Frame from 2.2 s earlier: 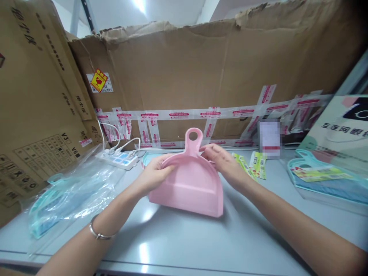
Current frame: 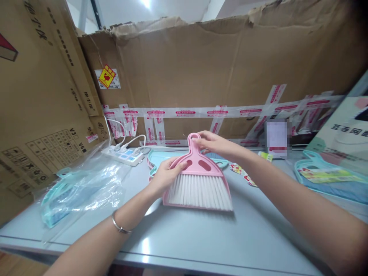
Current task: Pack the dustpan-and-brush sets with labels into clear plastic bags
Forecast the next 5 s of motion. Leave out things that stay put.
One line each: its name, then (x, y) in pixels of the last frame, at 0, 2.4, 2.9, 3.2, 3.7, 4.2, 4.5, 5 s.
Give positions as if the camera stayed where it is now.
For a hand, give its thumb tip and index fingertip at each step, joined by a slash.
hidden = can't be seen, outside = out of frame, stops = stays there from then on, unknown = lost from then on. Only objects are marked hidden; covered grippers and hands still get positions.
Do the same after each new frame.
pink dustpan: (196, 176) (190, 165) (188, 164) (185, 163) (185, 162) (186, 157) (195, 158) (201, 159)
pink brush with white bristles: (197, 173) (188, 160) (186, 159) (184, 160) (183, 159) (184, 154) (193, 154) (199, 154)
green and yellow label card: (266, 157) (256, 164) (260, 145) (214, 208) (192, 166) (190, 157) (199, 159) (208, 163)
left hand: (190, 161)/(191, 159) (182, 160)/(179, 150) (182, 159)/(177, 152) (184, 159)/(179, 153) (183, 156)/(179, 152) (182, 156)/(174, 146) (168, 144)/(166, 143) (100, 155)/(89, 161)
right hand: (192, 141)/(195, 140) (245, 162)/(250, 163) (251, 142)/(258, 145) (222, 159)/(221, 162) (196, 158)/(204, 158) (194, 158)/(195, 154) (199, 158)/(202, 150) (207, 160)/(208, 151)

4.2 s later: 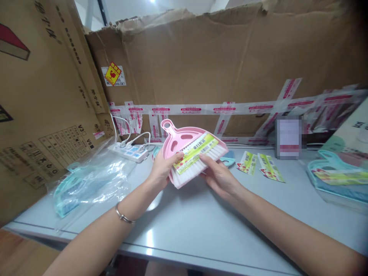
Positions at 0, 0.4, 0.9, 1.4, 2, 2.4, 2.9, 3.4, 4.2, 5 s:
pink dustpan: (191, 153) (200, 155) (206, 156) (219, 153) (214, 178) (209, 182) (212, 172) (218, 163) (207, 164) (211, 160)
pink brush with white bristles: (189, 150) (198, 151) (204, 152) (217, 147) (213, 173) (206, 175) (209, 167) (215, 158) (205, 160) (209, 156)
green and yellow label card: (195, 153) (204, 155) (211, 158) (224, 153) (221, 172) (215, 182) (217, 175) (223, 168) (209, 169) (211, 164)
clear plastic bag: (98, 178) (98, 178) (104, 177) (162, 126) (185, 144) (195, 164) (203, 151) (213, 147) (207, 156) (212, 159)
left hand: (187, 153)/(178, 143) (173, 141)/(171, 139) (107, 150)/(96, 156) (154, 131)/(159, 125) (167, 154)/(173, 150) (187, 161)/(192, 158) (203, 174)/(210, 167) (192, 158)/(201, 163) (200, 175)/(200, 172) (203, 182)/(195, 160)
right hand: (199, 155)/(200, 150) (204, 155)/(207, 147) (212, 157)/(213, 149) (226, 154)/(224, 146) (226, 169)/(220, 162) (217, 177)/(210, 164) (219, 172)/(216, 159) (226, 168)/(226, 154) unknown

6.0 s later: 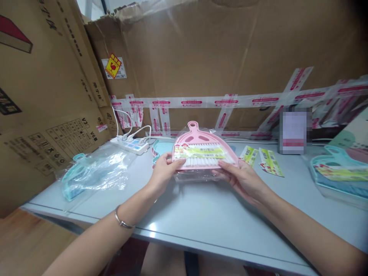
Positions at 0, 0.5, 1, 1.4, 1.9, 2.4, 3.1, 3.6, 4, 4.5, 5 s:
pink dustpan: (201, 152) (203, 146) (200, 145) (198, 143) (201, 147) (196, 147) hidden hidden (367, 169) stops
pink brush with white bristles: (200, 146) (201, 141) (200, 141) (198, 139) (201, 144) (196, 144) hidden hidden (364, 164) stops
green and yellow label card: (200, 153) (201, 148) (196, 151) (194, 150) (198, 157) (194, 156) hidden hidden outside stops
clear plastic bag: (201, 155) (203, 151) (201, 148) (199, 146) (202, 149) (198, 148) hidden hidden outside stops
teal dustpan: (163, 148) (163, 148) (163, 148) (163, 148) (163, 148) (163, 148) (169, 149) (169, 149) (162, 132) (193, 154) (186, 140)
left hand: (187, 159)/(181, 155) (191, 167)/(190, 153) (177, 153)/(179, 154) (177, 151)/(176, 145) (186, 159)/(184, 151) (186, 156)/(178, 147) (179, 160)/(173, 150) (156, 155)/(161, 151) (143, 133)/(136, 126) (171, 120)/(173, 111) (172, 141)/(171, 137)
right hand: (217, 160)/(217, 155) (220, 156)/(218, 160) (212, 201)/(224, 139) (216, 161)/(213, 157) (214, 164)/(236, 136) (208, 160)/(227, 138) unknown

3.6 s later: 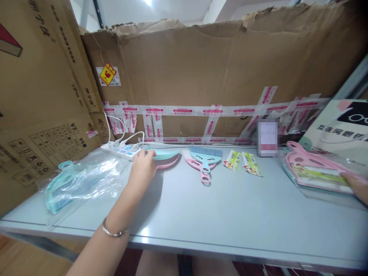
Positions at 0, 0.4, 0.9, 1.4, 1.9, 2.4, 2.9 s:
teal dustpan: (164, 154) (159, 138) (188, 158) (181, 145) (177, 146) (193, 160) (197, 158)
teal brush with blue bristles: (205, 156) (205, 156) (208, 158) (211, 159) (228, 139) (194, 164) (198, 162)
left hand: (151, 161)/(156, 157) (139, 139)/(134, 132) (166, 128)/(168, 119) (167, 147)/(165, 143) (163, 145)/(161, 139) (184, 148)/(185, 148) (192, 158)/(188, 153)

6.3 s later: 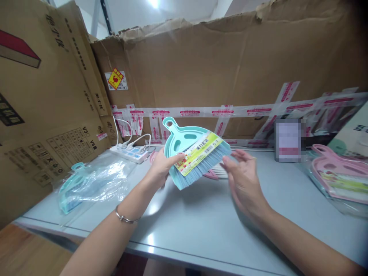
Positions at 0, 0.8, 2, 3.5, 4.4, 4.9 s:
teal dustpan: (193, 153) (202, 169) (204, 169) (205, 159) (202, 153) (204, 149)
teal brush with blue bristles: (193, 150) (201, 164) (204, 164) (204, 155) (201, 149) (202, 145)
green and yellow label card: (198, 153) (207, 170) (211, 170) (207, 163) (203, 158) (206, 153)
clear plastic bag: (99, 180) hidden (197, 149) (204, 159) (203, 156) (206, 157)
right hand: (221, 157)/(230, 146) (207, 165)/(208, 157) (209, 166)/(208, 161) (216, 160)/(216, 163) (221, 164)/(221, 154) (221, 162)/(226, 159)

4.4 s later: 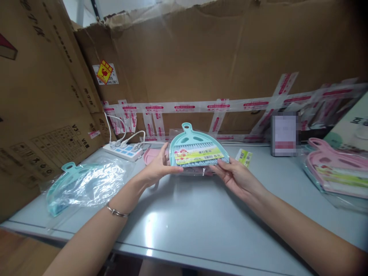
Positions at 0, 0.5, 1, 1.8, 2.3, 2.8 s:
teal dustpan: (197, 150) (198, 146) (195, 147) (192, 141) (195, 140) (201, 143)
teal brush with blue bristles: (195, 146) (196, 142) (194, 144) (190, 138) (194, 138) (199, 140)
clear plastic bag: (195, 153) (198, 155) (196, 153) (196, 151) (196, 146) (201, 146)
left hand: (183, 169)/(174, 141) (179, 163)/(178, 139) (178, 165)/(186, 161) (174, 156)/(178, 155) (183, 162)/(185, 162) (188, 170)/(182, 149)
right hand: (215, 161)/(216, 151) (216, 159)/(220, 155) (212, 159)/(217, 155) (202, 177)/(211, 148) (220, 152)/(222, 147) (222, 150)/(228, 139)

